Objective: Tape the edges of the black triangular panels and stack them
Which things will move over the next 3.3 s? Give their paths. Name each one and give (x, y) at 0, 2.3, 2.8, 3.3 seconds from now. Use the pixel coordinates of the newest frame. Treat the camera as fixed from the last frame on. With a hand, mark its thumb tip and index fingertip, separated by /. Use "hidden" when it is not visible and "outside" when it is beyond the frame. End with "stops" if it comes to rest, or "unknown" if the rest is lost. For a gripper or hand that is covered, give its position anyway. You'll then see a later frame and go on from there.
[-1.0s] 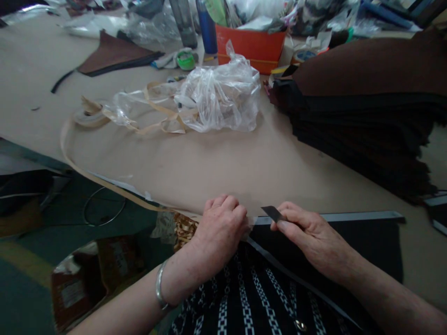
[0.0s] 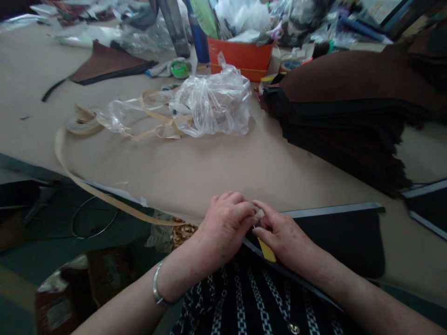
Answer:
yellow-handled cutting blade: (264, 242) (362, 105) hidden hidden
long beige tape strip: (168, 222) hidden (243, 189) (245, 200)
black triangular panel with brown reverse: (353, 78) (360, 45) (390, 92) (445, 177)
right hand: (259, 230)/(251, 207) (372, 99)/(361, 94) unknown

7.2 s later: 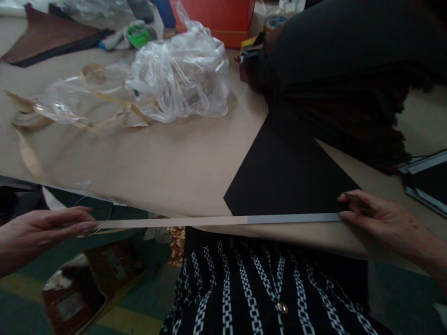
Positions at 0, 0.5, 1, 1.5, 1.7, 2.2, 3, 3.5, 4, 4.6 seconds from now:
yellow-handled cutting blade: (346, 201) (347, 202) (240, 212) (245, 213) (250, 234) (248, 239) (326, 186) (333, 161) (354, 252) (331, 199)
long beige tape strip: (140, 223) (133, 222) (121, 234) (130, 228) (122, 242) (125, 237) (142, 205) (162, 200) (187, 191) (201, 205)
black triangular panel with brown reverse: (290, 172) (290, 172) (290, 172) (290, 172) (290, 172) (290, 172) (290, 172) (289, 183) (303, 229) (312, 243)
right hand: (340, 214)/(338, 205) (342, 214)/(342, 203) (237, 216)/(244, 213) (252, 217)/(248, 226) (246, 228)/(238, 225) (243, 230)/(231, 215) (322, 180)/(316, 184) (327, 170)/(327, 173) (365, 264)/(370, 274) (327, 201)/(321, 200)

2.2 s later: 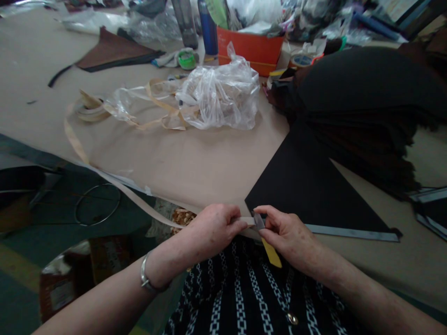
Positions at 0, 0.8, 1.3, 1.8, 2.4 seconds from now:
yellow-handled cutting blade: (267, 239) (343, 198) (347, 179) (366, 268) (344, 214)
long beige tape strip: (164, 220) (186, 193) (200, 192) (221, 187) (238, 199)
black triangular panel with brown reverse: (307, 183) (307, 183) (305, 195) (316, 239) (324, 254)
left hand: (246, 222)/(234, 233) (243, 218)/(235, 232) (264, 218)/(258, 229) (281, 212)/(271, 220) (328, 230)/(315, 236)
right hand: (263, 230)/(251, 216) (340, 192)/(334, 196) (341, 187)/(341, 190) (377, 281)/(382, 291) (341, 215)/(335, 214)

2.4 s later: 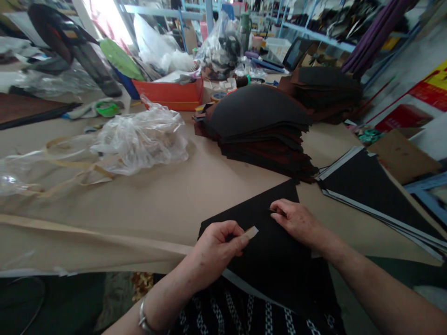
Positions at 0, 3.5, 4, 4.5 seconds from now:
yellow-handled cutting blade: (276, 212) (302, 176) (204, 221) (202, 206)
long beige tape strip: (161, 245) (100, 286) (86, 287) (77, 289)
black triangular panel with brown reverse: (272, 256) (262, 244) stops
right hand: (274, 215)/(271, 215) (301, 184)/(302, 183) (206, 225)/(210, 228) (199, 213)/(206, 220)

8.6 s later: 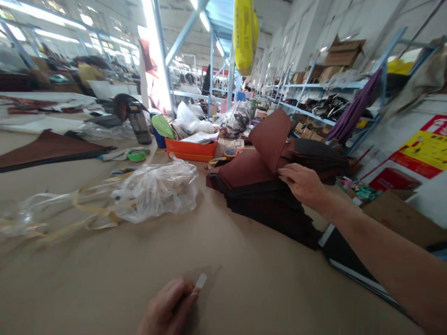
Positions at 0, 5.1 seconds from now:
yellow-handled cutting blade: (281, 173) (269, 304)
black triangular panel with brown reverse: (271, 142) (231, 276)
right hand: (282, 179)/(275, 178) (265, 315)/(265, 314)

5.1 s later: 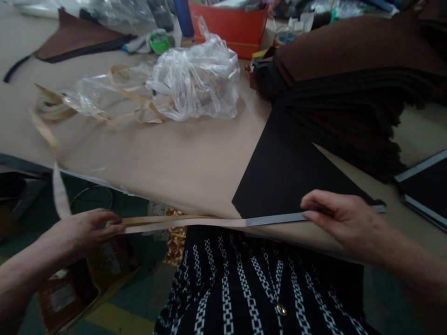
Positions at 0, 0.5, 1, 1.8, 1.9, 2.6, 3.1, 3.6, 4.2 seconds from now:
yellow-handled cutting blade: (313, 207) (252, 213) (253, 213) (260, 206) (258, 216) (249, 224) (247, 220) (350, 161) (354, 234)
long beige tape strip: (150, 225) (156, 211) (158, 215) (154, 224) (153, 224) (158, 222) (167, 223) (239, 218) (263, 208)
black triangular panel with brown reverse: (293, 174) (293, 174) (293, 174) (293, 174) (293, 174) (293, 174) (293, 174) (293, 174) (315, 219)
right hand: (306, 212)/(305, 212) (253, 217)/(257, 216) (251, 218)/(257, 216) (263, 214)/(263, 224) (261, 220)/(257, 228) (252, 229)/(246, 220) (256, 230)/(245, 223) (342, 168)/(335, 172) (359, 241)/(356, 246)

